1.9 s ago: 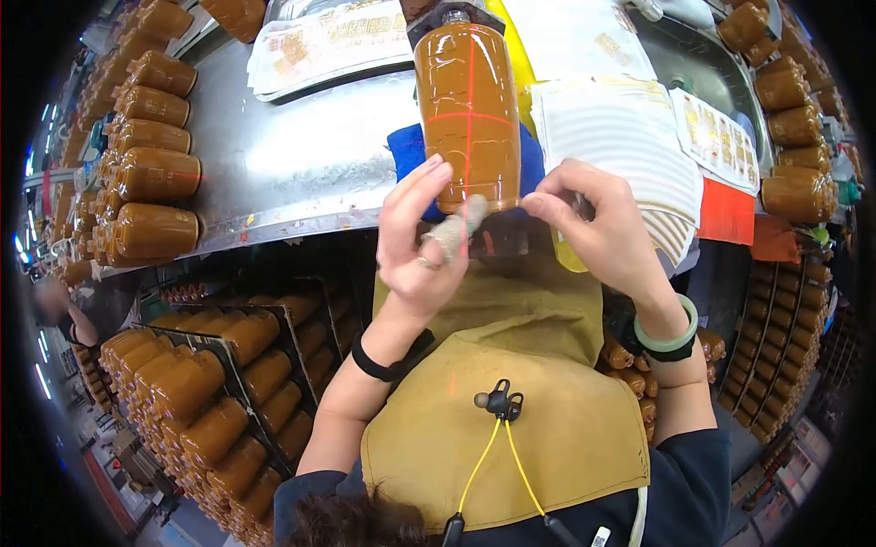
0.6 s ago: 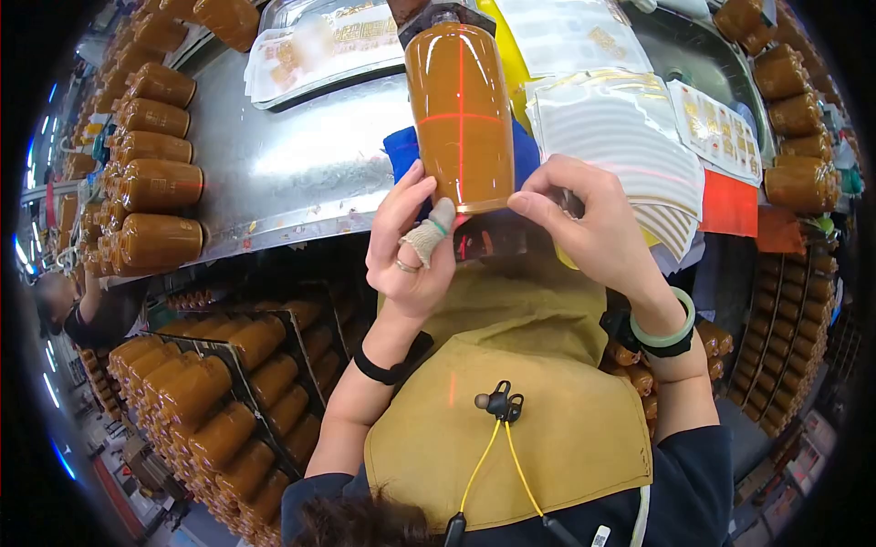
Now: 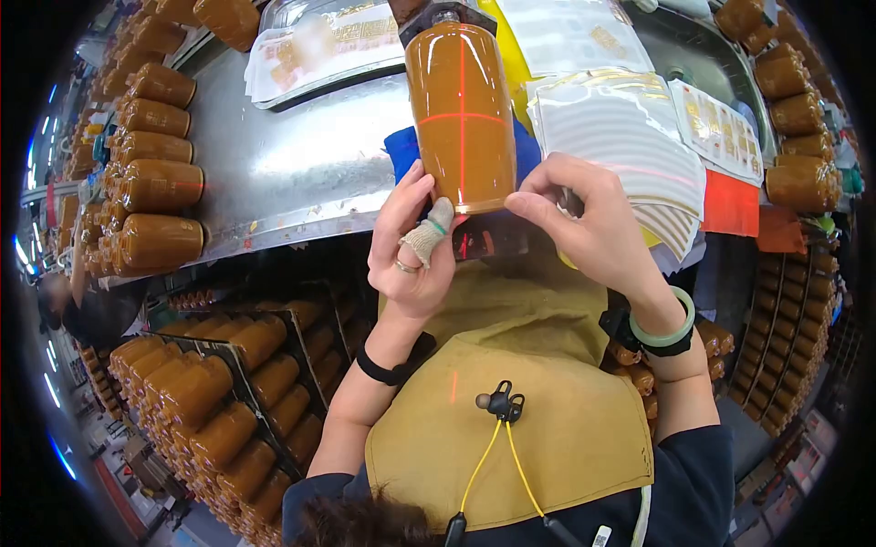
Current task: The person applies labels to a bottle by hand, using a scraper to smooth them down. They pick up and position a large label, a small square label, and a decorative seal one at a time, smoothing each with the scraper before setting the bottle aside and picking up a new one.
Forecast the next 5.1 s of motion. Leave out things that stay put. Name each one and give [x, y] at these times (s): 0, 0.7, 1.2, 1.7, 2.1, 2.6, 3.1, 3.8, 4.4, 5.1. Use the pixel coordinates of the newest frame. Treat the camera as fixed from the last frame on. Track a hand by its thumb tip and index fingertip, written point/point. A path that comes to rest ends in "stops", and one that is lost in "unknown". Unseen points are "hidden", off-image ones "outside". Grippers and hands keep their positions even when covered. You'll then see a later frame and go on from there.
dark green scraper card: [569, 202] [564, 200] [552, 190] [556, 189] [554, 189] [554, 189] [550, 194] [621, 173] hidden hidden
left hand: [452, 203]/[448, 197] [454, 204]/[469, 196] [446, 205]/[435, 183] [448, 204]/[432, 181] [452, 204]/[431, 182] [479, 206]/[465, 176] [452, 201]/[458, 195] [464, 209]/[464, 187] [474, 206]/[411, 121] [481, 202]/[417, 116]
right hand: [519, 202]/[528, 199] [512, 201]/[525, 198] [498, 193]/[514, 186] [501, 198]/[511, 189] [501, 199]/[511, 190] [505, 184]/[512, 189] [494, 199]/[507, 193] [586, 144]/[576, 162] [658, 77]/[648, 73] [689, 100]/[685, 80]

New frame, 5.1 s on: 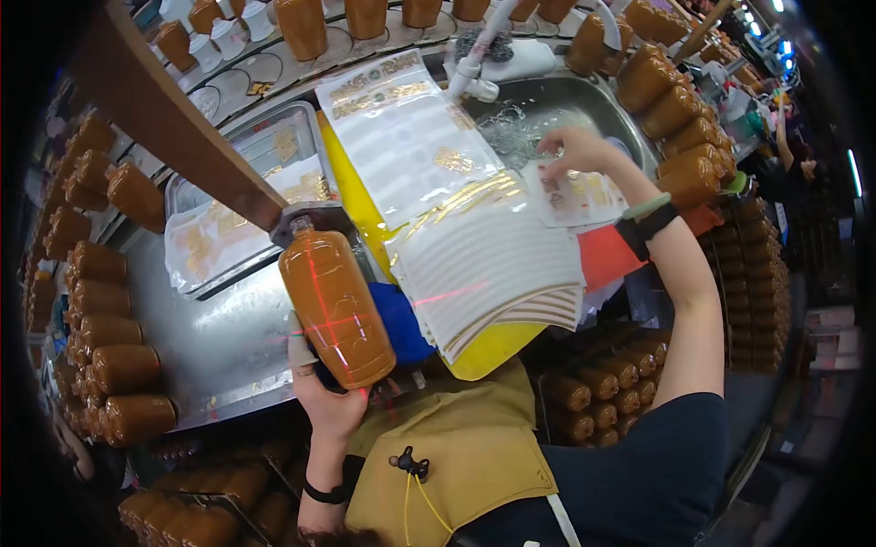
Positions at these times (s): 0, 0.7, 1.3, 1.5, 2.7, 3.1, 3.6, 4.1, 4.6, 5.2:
brown glazed bottle: [335, 306] [335, 307] [334, 310] [336, 307] [322, 310] [327, 309] [326, 307] [325, 308] [319, 308] [312, 303]
dark green scraper card: hidden hidden [415, 224] [389, 253] [350, 236] [380, 284] [378, 279] [376, 280] [352, 241] [341, 214]
gold character decal with red logo: hidden [520, 108] [339, 257] [300, 300] [301, 304] [307, 301] [306, 300] [306, 299] [297, 297] [292, 294]
left hand: [372, 364]/[303, 316] [374, 362]/[297, 317] [374, 367]/[292, 315] [371, 369]/[297, 313] [328, 318]/[292, 270] [303, 294]/[290, 260] [297, 293]/[290, 259] [301, 293]/[286, 259] [311, 297]/[284, 256] [297, 283]/[273, 247]
right hand: [545, 176]/[539, 154] [513, 115]/[522, 114] [370, 233]/[364, 221] [345, 275]/[330, 249] [302, 259]/[319, 234] [331, 289]/[342, 232] [331, 288]/[340, 232] [328, 288]/[340, 232] [310, 245]/[320, 233] [340, 204]/[333, 188]

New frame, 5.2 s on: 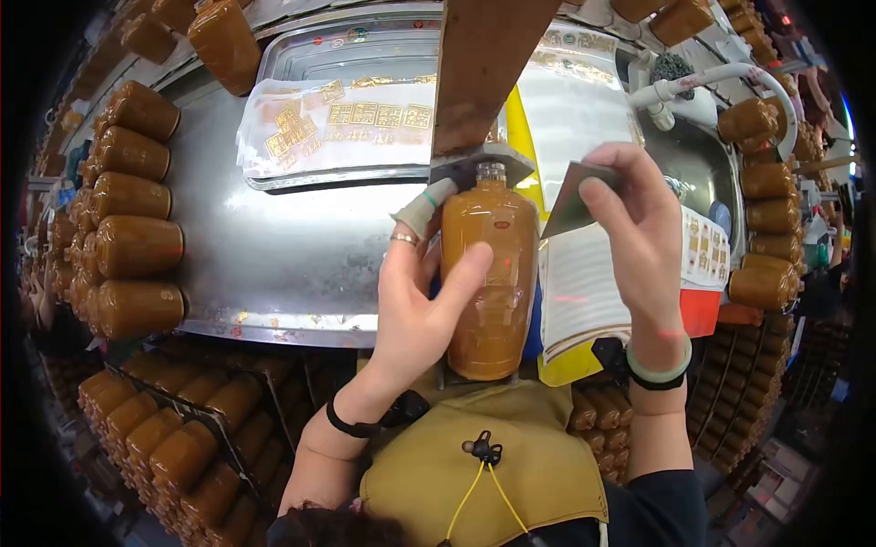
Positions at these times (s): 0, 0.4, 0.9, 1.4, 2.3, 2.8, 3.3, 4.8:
dark green scraper card: [578, 198] [561, 230] [559, 213] [509, 211] [563, 257] [565, 257] [561, 295] [573, 254]
left hand: [486, 251]/[448, 184] [491, 217]/[468, 182] [482, 213]/[473, 181] [419, 199]/[456, 171] [492, 262]/[452, 188] [490, 256]/[452, 184] [487, 299]/[445, 214] [518, 314]/[450, 228]
right hand: [585, 189]/[579, 164] [512, 222]/[522, 197] [528, 214]/[532, 189] [528, 201]/[497, 179] [501, 259]/[527, 198] [504, 260]/[525, 199] [511, 309]/[533, 226] [583, 259]/[582, 225]

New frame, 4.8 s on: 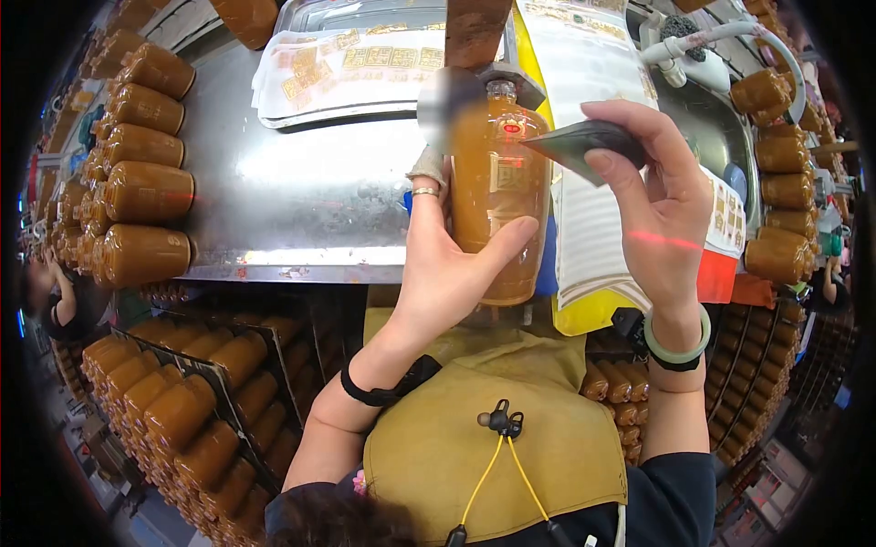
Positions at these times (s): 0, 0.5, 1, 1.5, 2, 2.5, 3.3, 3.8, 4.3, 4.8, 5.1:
dark green scraper card: [586, 148] [530, 247] [581, 178] [602, 170] [603, 155] [455, 105] [502, 97] [667, 35] [621, 111] [626, 98] [628, 91]
clear decal strip with green seal: outside outside outside outside outside outside outside outside outside [622, 48] [627, 51]
left hand: [532, 224]/[462, 142] [482, 278]/[445, 154] [509, 196]/[474, 130] [517, 229]/[477, 131] [519, 204]/[511, 125] [304, 173]/[385, 94] [322, 193]/[410, 112] [314, 195]/[398, 120] [336, 163]/[404, 114] [326, 163]/[394, 117] [331, 187]/[405, 123]
right hand: [597, 156]/[591, 114] [547, 297]/[526, 278] [585, 172]/[605, 141] [601, 170]/[623, 153] [611, 149]/[623, 120] [500, 113]/[482, 88] [522, 120]/[511, 83] [670, 28]/[677, 9] [625, 108]/[602, 77] [651, 99]/[634, 75] [652, 68]/[653, 61]

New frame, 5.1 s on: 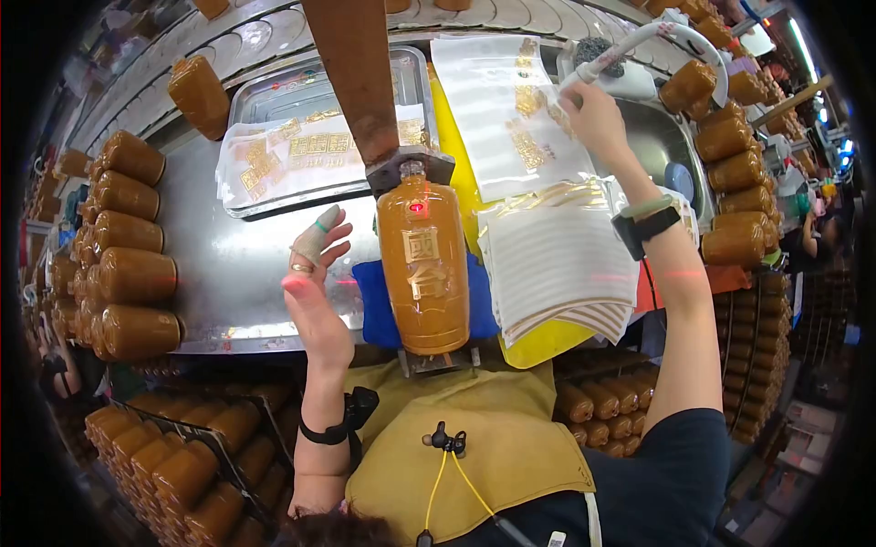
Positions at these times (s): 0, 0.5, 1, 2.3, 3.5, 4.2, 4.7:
dark green scraper card: [544, 130] [548, 118] hidden hidden hidden [663, 147] [726, 203]
clear decal strip with green seal: [535, 93] [517, 97] [515, 100] [609, 139] [602, 139] [642, 120] [738, 139]
left hand: [279, 280]/[335, 214] [286, 281]/[337, 216] [281, 279]/[330, 216] [308, 268]/[347, 215] [318, 288]/[350, 224] [414, 268]/[445, 198] [692, 137]/[676, 79]
right hand: [565, 101]/[566, 93] [528, 124]/[528, 109] [525, 105]/[537, 112] [606, 145]/[610, 144] [589, 145]/[595, 146] [652, 104]/[642, 103] [747, 141]/[720, 105]

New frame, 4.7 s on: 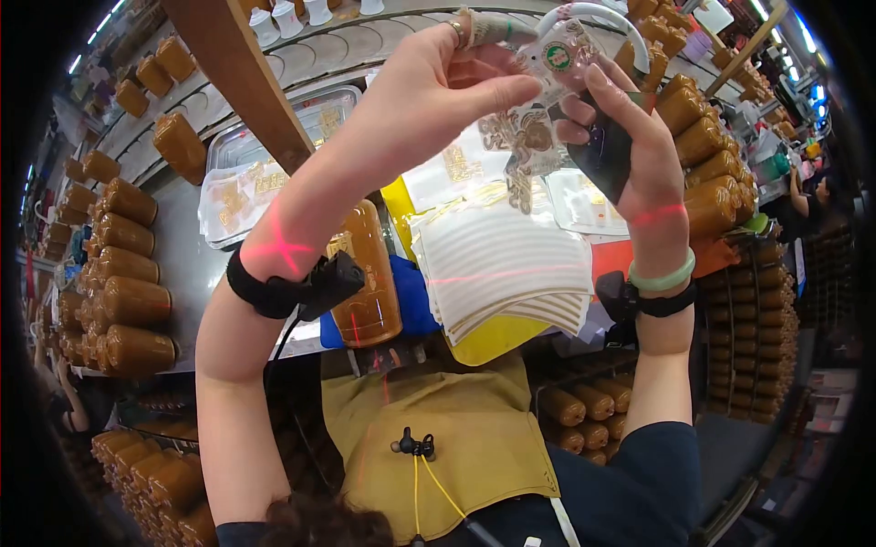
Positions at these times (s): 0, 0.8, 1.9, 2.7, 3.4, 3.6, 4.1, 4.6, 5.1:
dark green scraper card: [606, 145] [580, 147] hidden [434, 303] [431, 290] stops
clear decal strip with green seal: [553, 66] [500, 80] [423, 106] [357, 342] [365, 310] stops
small gold patterned decal: [526, 167] [521, 166] [552, 126] [557, 157] stops
left hand: [525, 89]/[515, 46] [498, 81]/[496, 48] [455, 132]/[436, 70] [338, 363]/[333, 305] [327, 313]/[323, 291] stops
right hand: [603, 72]/[572, 52] [520, 138]/[519, 112] [567, 113]/[577, 116] [399, 331]/[410, 324] [398, 301]/[404, 299] stops

